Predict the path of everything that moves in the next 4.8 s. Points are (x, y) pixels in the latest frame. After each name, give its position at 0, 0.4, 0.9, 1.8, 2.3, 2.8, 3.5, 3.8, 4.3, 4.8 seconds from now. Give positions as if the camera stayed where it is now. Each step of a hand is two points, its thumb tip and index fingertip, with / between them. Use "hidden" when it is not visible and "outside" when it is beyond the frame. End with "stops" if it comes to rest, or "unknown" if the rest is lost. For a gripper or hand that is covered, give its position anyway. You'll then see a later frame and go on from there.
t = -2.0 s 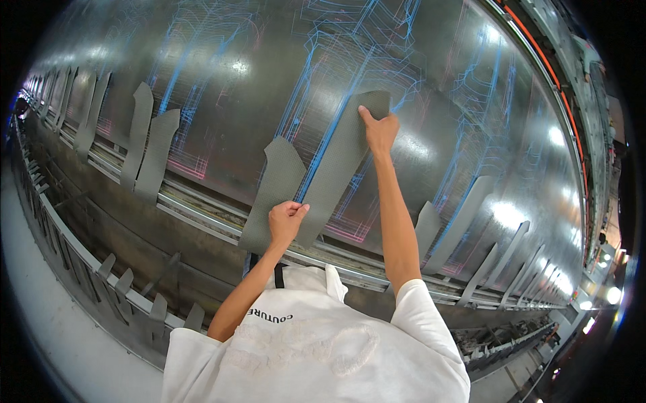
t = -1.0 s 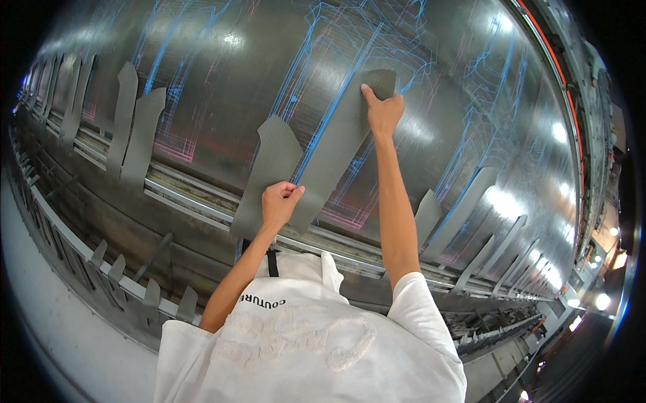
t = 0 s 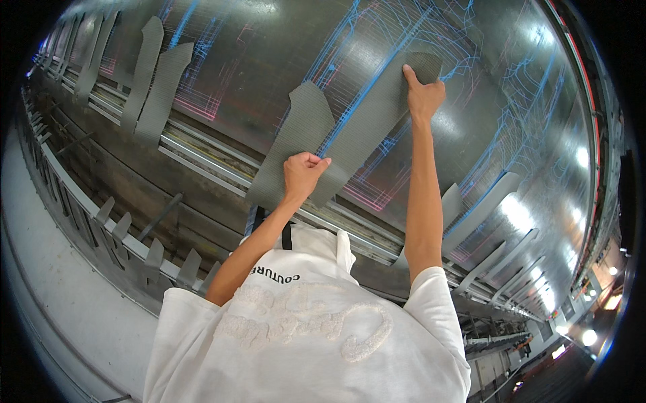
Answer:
long gray fabric strip: (163, 93) (163, 93) (163, 93) (163, 93) (163, 93) (163, 93) (147, 133) (175, 118) (200, 65) (217, 40)
left hand: (329, 160)/(322, 163) (329, 160)/(322, 164) (329, 160)/(317, 168) (310, 186)/(294, 193) (278, 184)/(262, 190) (202, 173)/(195, 183) (121, 162)/(121, 151) (138, 159)/(143, 155) (167, 101)/(172, 101) (175, 78)/(180, 83)
right hand: (408, 67)/(418, 72) (407, 68)/(417, 72) (402, 66)/(426, 70) (330, 154)/(346, 124) (321, 183)/(323, 160) (200, 131)/(214, 126) (131, 148)/(140, 135) (153, 105)/(167, 93) (200, 6)/(226, 1) outside

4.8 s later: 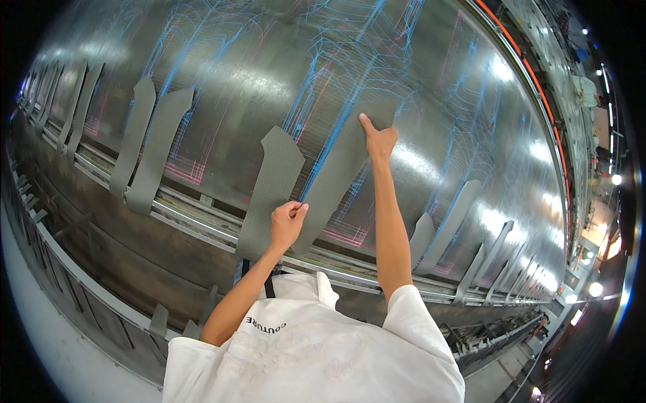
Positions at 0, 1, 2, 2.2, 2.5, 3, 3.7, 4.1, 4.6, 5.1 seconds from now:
long gray fabric strip: (158, 149) (158, 149) (158, 149) (158, 149) (158, 149) (158, 149) (158, 149) (158, 149) (152, 153) (122, 163)
left hand: (305, 206)/(304, 208) (306, 207)/(302, 210) (302, 214)/(296, 221) (303, 214)/(296, 221) (302, 213)/(296, 220) (300, 212)/(288, 214) (257, 226)/(248, 230) (176, 235)/(176, 237) (128, 226)/(127, 223) (119, 196)/(130, 180)
right hand: (363, 117)/(370, 118) (355, 117)/(373, 121) (358, 114)/(373, 121) (357, 114)/(374, 121) (355, 118)/(378, 121) (345, 129)/(360, 108) (304, 222)/(302, 203) (215, 187)/(234, 168) (149, 166)/(157, 169) (131, 163)/(139, 143)

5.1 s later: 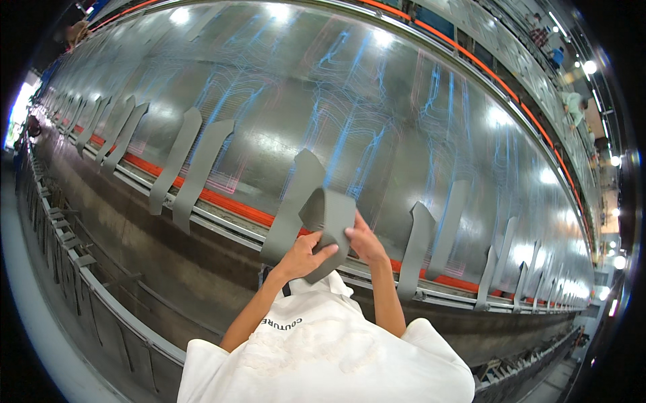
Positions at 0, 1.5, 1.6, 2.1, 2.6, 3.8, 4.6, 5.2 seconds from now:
long gray fabric strip: (331, 224) (343, 187) (344, 189) (342, 192) (341, 192) (338, 188) (345, 176) (346, 178)
left hand: (337, 251)/(337, 239) (316, 225)/(312, 229) (316, 225)/(312, 229) (318, 224)/(312, 230) (317, 225)/(312, 232) (318, 225)/(305, 235) (270, 222)/(264, 225) (242, 222)/(241, 226)
right hand: (350, 224)/(344, 209) (357, 143)/(368, 144) (357, 144)/(371, 147) (358, 143)/(368, 144) (357, 142)/(368, 142) (351, 145)/(367, 126) (325, 239)/(321, 215) (282, 227)/(285, 210)

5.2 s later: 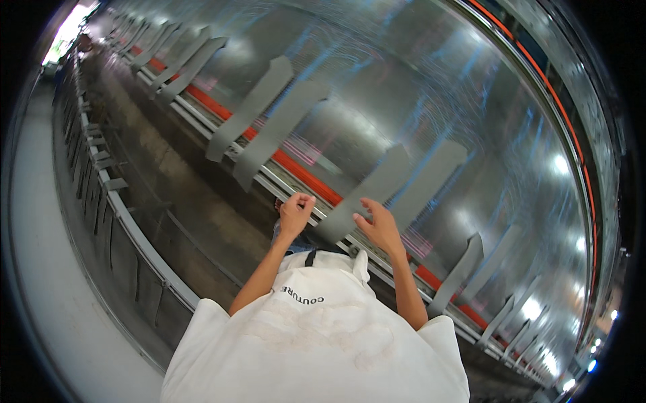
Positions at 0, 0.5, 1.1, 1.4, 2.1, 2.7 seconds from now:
long gray fabric strip: (278, 131) (284, 133) (262, 134) (297, 103) (305, 98) (304, 98)
left hand: (314, 199)/(309, 200) (237, 187)/(238, 187) (244, 151)/(254, 152) (263, 135)/(265, 143) (275, 131)/(272, 137) (276, 131)/(273, 137)
right hand: (357, 219)/(363, 201) (285, 145)/(287, 149) (305, 118)/(309, 112) (341, 74)/(351, 81) (339, 68)/(350, 75) (338, 68)/(348, 73)

